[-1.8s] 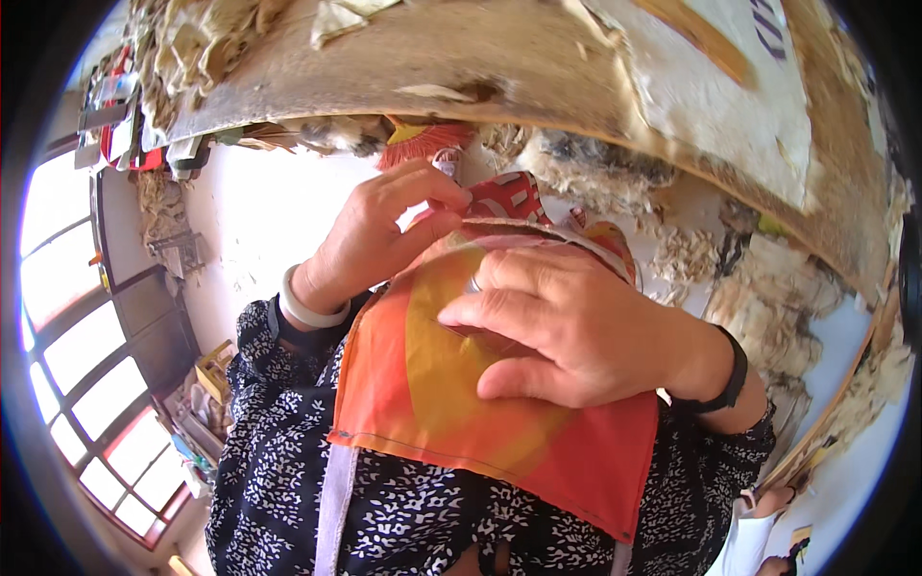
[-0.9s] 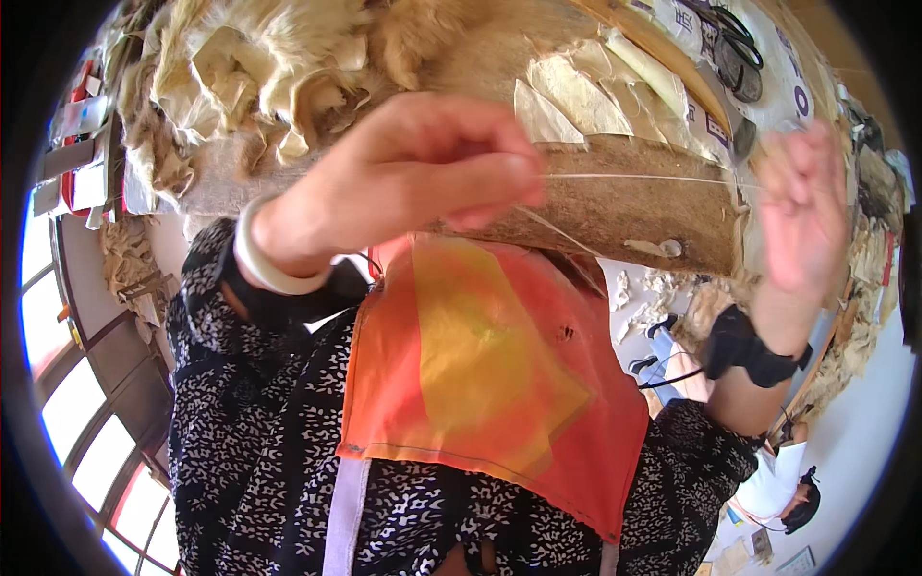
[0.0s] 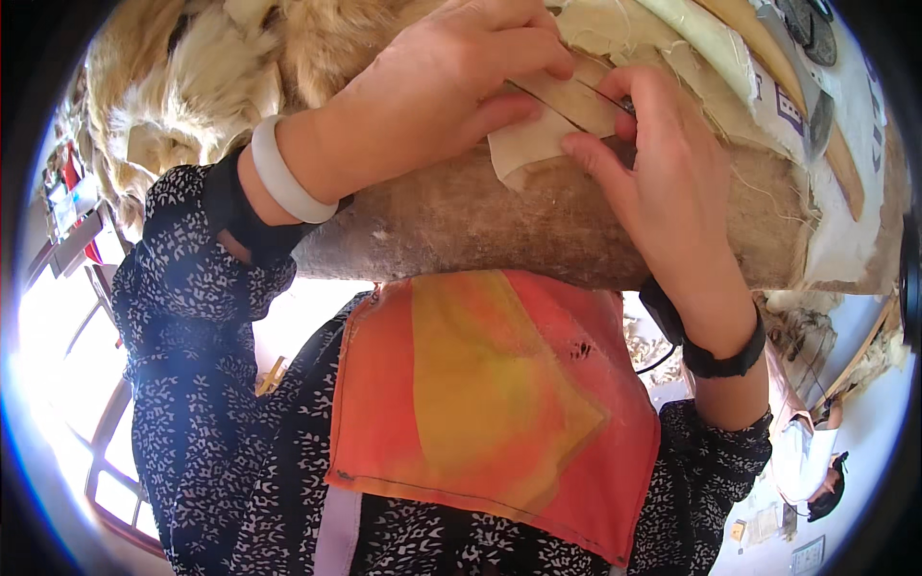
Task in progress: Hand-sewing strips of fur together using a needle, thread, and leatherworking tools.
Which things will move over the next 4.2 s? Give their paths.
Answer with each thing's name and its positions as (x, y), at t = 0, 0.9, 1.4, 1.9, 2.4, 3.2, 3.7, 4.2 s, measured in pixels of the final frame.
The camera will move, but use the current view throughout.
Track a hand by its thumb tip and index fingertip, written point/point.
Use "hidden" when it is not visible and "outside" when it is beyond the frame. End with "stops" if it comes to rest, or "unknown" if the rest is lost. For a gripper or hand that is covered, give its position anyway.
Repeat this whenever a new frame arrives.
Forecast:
sewing needle with white thread: (601, 94) (594, 86) (597, 66) (598, 78) (599, 73) (599, 74) (587, 85) hidden
cream patchwork fur piece: (547, 124) (557, 121) (567, 111) (567, 111) (570, 111) (558, 112) (558, 114) (533, 103)
left hand: (523, 107)/(564, 66) (530, 97)/(544, 77) (548, 84)/(585, 56) (549, 86)/(576, 73) (545, 85)/(557, 72) (549, 83)/(562, 75) (548, 84)/(553, 75) (543, 75)/(556, 59)
right hand: (581, 137)/(615, 95) (582, 137)/(612, 98) (598, 97)/(611, 93) (598, 101)/(611, 101) (626, 59)/(622, 50) (589, 110)/(601, 49) (585, 84)/(592, 51) (554, 106)/(558, 98)

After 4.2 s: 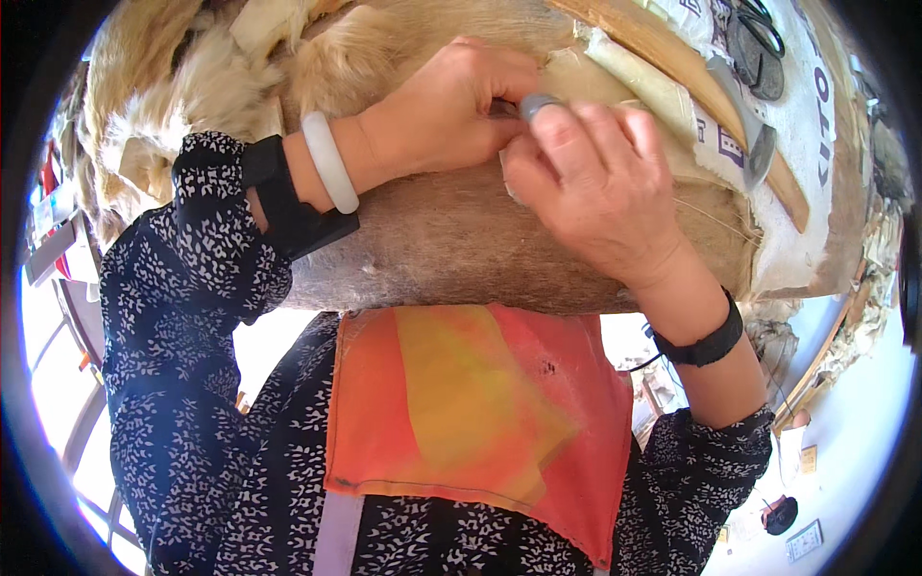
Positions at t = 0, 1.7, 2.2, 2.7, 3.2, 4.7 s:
sewing needle with white thread: hidden (859, 202) (599, 145) (596, 149) (581, 150) hidden
cream patchwork fur piece: (513, 156) (560, 179) (576, 180) (577, 184) (562, 180) (569, 170)
left hand: (520, 131)/(532, 117) (535, 155)/(541, 147) (552, 160)/(557, 147) (555, 167)/(562, 154) (545, 160)/(553, 154) (550, 149)/(545, 147)
right hand: (531, 159)/(535, 153) (872, 184)/(873, 176) (628, 137)/(618, 132) (630, 138)/(621, 132) (581, 170)/(606, 128) unknown

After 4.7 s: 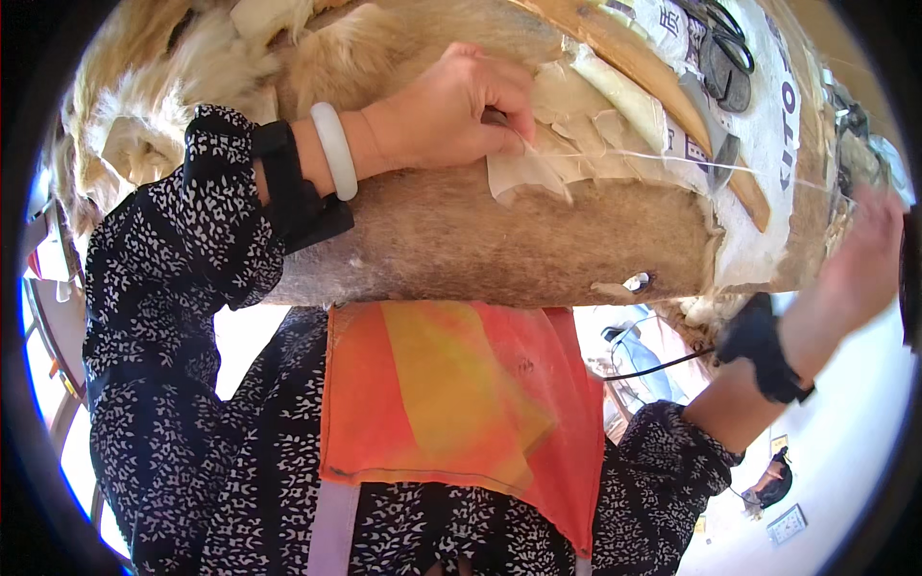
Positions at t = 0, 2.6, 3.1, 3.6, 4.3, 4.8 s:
sewing needle with white thread: hidden hidden (553, 136) (555, 138) (549, 137) (706, 139)
cream patchwork fur piece: (533, 164) (531, 167) (534, 169) (535, 168) (529, 163) (503, 166)
left hand: (516, 146)/(512, 143) (509, 146)/(510, 142) (518, 148)/(521, 140) (520, 149)/(525, 142) (510, 140)/(516, 136) (518, 129)/(517, 116)

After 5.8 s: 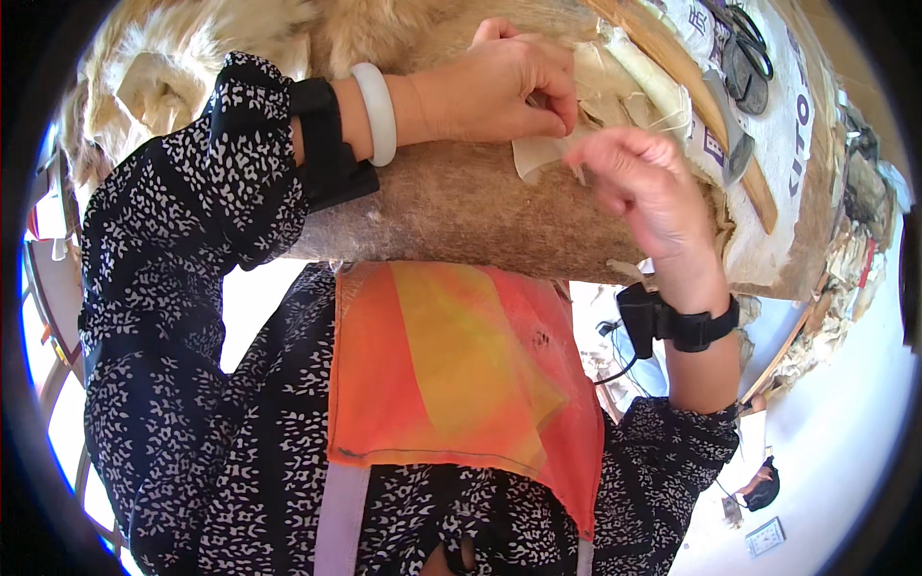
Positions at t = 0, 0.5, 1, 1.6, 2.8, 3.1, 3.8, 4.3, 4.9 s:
sewing needle with white thread: (572, 150) (571, 131) (631, 456) (587, 340) (459, 383) (436, 339) (319, 338) stops
cream patchwork fur piece: (547, 151) (545, 153) outside outside outside outside outside outside outside
left hand: (555, 133)/(552, 129) (551, 125)/(554, 118) (552, 177)/(573, 156) (482, 435)/(474, 415) (443, 418)/(427, 395) (306, 341)/(316, 322) (299, 316)/(337, 282) (303, 65)/outside (325, 69)/(428, 2)
right hand: (571, 171)/(566, 181) (579, 137)/(589, 136) (631, 515)/(600, 478) (599, 359)/(604, 344) (482, 404)/(463, 411) (458, 373)/(413, 340) (379, 351)/(404, 276) (526, 36)/outside (532, 15)/outside

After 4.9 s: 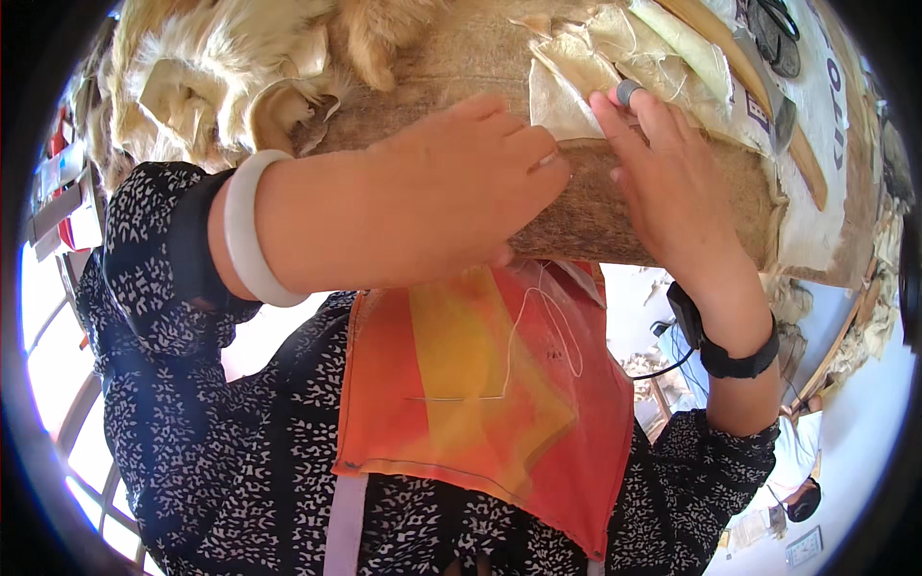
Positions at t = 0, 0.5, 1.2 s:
cream patchwork fur piece: (575, 92) (576, 86) (539, 98)
small white-wrapped blade: hidden (535, 104) (497, 77)
left hand: (470, 242)/(550, 176) (484, 155)/(553, 104) (513, 92)/(479, 76)
right hand: (627, 160)/(602, 104) (630, 156)/(610, 105) (606, 110)/(569, 77)

